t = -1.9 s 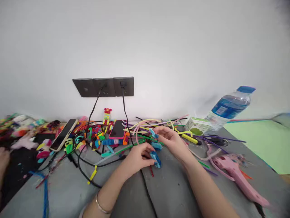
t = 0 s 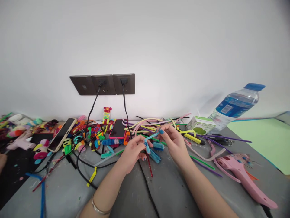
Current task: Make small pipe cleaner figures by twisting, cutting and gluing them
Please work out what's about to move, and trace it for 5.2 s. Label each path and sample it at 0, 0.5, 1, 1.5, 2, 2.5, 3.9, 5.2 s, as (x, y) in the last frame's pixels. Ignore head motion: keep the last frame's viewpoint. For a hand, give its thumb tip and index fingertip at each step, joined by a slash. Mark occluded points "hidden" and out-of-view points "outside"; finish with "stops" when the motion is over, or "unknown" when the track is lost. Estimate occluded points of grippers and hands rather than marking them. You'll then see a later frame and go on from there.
light blue pipe cleaner: (152, 136) (157, 137) (156, 137) (148, 132) (152, 142) (149, 144) (151, 145) (154, 145)
left hand: (150, 144)/(146, 146) (152, 146)/(152, 147) (150, 150)/(152, 147) (139, 133)/(140, 137) (145, 145)/(138, 146) (148, 139)/(147, 141) (161, 157)/(159, 158) (158, 151)/(160, 154)
right hand: (161, 129)/(160, 132) (164, 127)/(164, 130) (165, 127)/(165, 129) (160, 134)/(160, 136) (159, 135)/(155, 141) (151, 148)/(154, 151) (154, 141)/(156, 145) (153, 137)/(155, 139)

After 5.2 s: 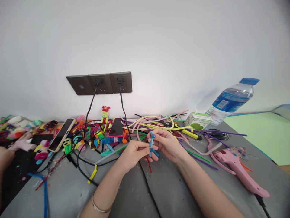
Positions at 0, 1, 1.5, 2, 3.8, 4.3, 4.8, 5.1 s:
light blue pipe cleaner: (151, 142) (152, 141) (147, 138) (145, 133) (140, 139) (114, 127) (132, 132) (117, 121)
yellow and black cutters: (187, 133) (187, 133) (187, 133) (174, 137) (186, 157) (190, 139) (193, 122) (242, 96)
pale yellow pipe cleaner: (153, 120) (153, 120) (153, 120) (153, 120) (167, 145) (138, 145) (139, 150) (139, 150)
pale pink pipe cleaner: (141, 119) (141, 119) (141, 119) (141, 119) (141, 119) (144, 121) (147, 136) (142, 136)
left hand: (155, 147)/(158, 150) (152, 146)/(149, 145) (147, 142)/(144, 142) (145, 139)/(144, 136) (150, 143)/(149, 146) (129, 128)/(131, 125) (135, 133)/(135, 131) (123, 127)/(122, 125)
right hand: (151, 134)/(152, 137) (154, 132)/(156, 132) (183, 120)/(178, 118) (176, 132)/(172, 135) (201, 149)/(200, 144) unknown

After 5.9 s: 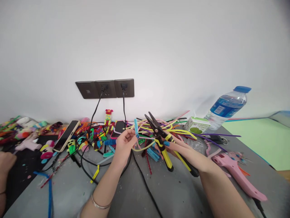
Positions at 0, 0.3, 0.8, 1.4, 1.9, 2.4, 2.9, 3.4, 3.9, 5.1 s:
light blue pipe cleaner: (136, 127) (136, 128) (140, 129) (140, 130) (140, 129) (146, 133) (146, 135) (142, 133) (150, 140) (152, 139)
yellow and black cutters: (161, 135) (156, 145) (157, 145) (158, 141) (158, 139) (175, 131) (166, 139) (185, 146) stops
left hand: (138, 136)/(135, 135) (138, 137)/(135, 136) (139, 140)/(138, 138) (135, 139)/(137, 139) (133, 138)/(135, 137) (141, 141)/(142, 138) (142, 142)/(143, 141) (137, 137)/(139, 136) (144, 142)/(146, 141) (150, 146)/(151, 144)
right hand: (165, 142)/(157, 133) (162, 152)/(150, 140) (159, 150)/(150, 146) (159, 147)/(150, 140) (154, 146)/(149, 140) (169, 133)/(173, 125) (168, 134)/(170, 129) (175, 128)/(174, 124) (154, 138)/(151, 138) (155, 138)/(154, 136)

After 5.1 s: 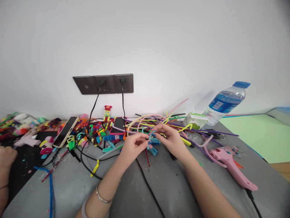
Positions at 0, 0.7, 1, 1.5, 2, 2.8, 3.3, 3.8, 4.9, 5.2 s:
light blue pipe cleaner: (151, 134) (158, 127) (154, 129) (152, 133) (151, 131) (150, 131) (150, 130) (150, 130) (145, 136) (145, 136)
folded blue pipe cleaner bundle: (153, 150) (151, 153) (152, 150) (149, 136) (147, 134) (147, 134) (148, 133) (148, 133) (141, 130) (140, 130)
left hand: (148, 141)/(150, 139) (150, 155)/(149, 148) (148, 151)/(148, 147) (146, 140)/(143, 135) (148, 138)/(141, 132) (145, 133)/(143, 130) (146, 134)/(146, 126) (144, 133)/(145, 128) (144, 131)/(141, 129) (144, 132)/(141, 131)
right hand: (154, 133)/(153, 132) (165, 122)/(166, 125) (163, 125)/(165, 126) (158, 130)/(163, 132) (157, 131)/(161, 133) (155, 132)/(160, 135) (156, 132)/(160, 133) (155, 131)/(158, 131) (147, 141)/(149, 138) (148, 138)/(148, 140)

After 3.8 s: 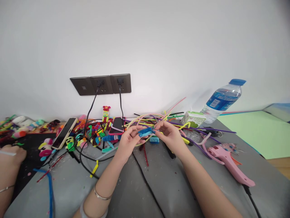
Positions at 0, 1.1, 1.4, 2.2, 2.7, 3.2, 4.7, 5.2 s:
light blue pipe cleaner: (148, 130) (143, 135) (143, 136) (144, 136) (147, 137) (161, 120) (148, 131) (148, 132)
folded blue pipe cleaner bundle: (145, 133) (139, 130) (138, 130) (138, 132) (141, 134) (142, 133) (150, 149) (150, 149)
left hand: (142, 133)/(143, 128) (142, 131)/(140, 129) (142, 131)/(139, 131) (144, 133)/(138, 135) (147, 135)/(140, 137) (146, 137)/(143, 134) stops
right hand: (153, 130)/(156, 130) (145, 140)/(147, 137) (147, 137)/(146, 139) (148, 137)/(147, 140) (147, 139)/(147, 142) (162, 125)/(164, 126) (147, 136)/(149, 138) (147, 135)/(148, 136)

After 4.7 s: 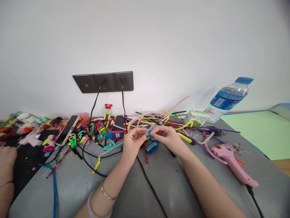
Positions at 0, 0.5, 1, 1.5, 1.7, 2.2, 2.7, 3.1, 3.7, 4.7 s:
light blue pipe cleaner: (150, 129) (150, 130) (150, 130) (148, 132) (149, 132) (133, 126) (143, 132) (146, 134) (147, 135) (150, 139)
short light blue pipe cleaner piece: hidden hidden hidden hidden hidden (147, 131) (155, 125) (150, 130) (150, 136) (153, 135)
left hand: (149, 135)/(148, 131) (148, 134)/(147, 132) (144, 131)/(144, 130) (146, 133)/(147, 133) (148, 133)/(147, 132) (132, 124)/(128, 122) (141, 129)/(139, 125) (147, 132)/(145, 129) (147, 133)/(146, 132) (150, 134)/(142, 136)
right hand: (149, 134)/(151, 137) (150, 133)/(150, 134) (151, 130)/(154, 126) (151, 132)/(150, 134) (150, 132)/(150, 135) (150, 135)/(145, 137) (157, 125)/(155, 121) (151, 131)/(150, 130) (148, 134)/(151, 136) (152, 132)/(149, 126)

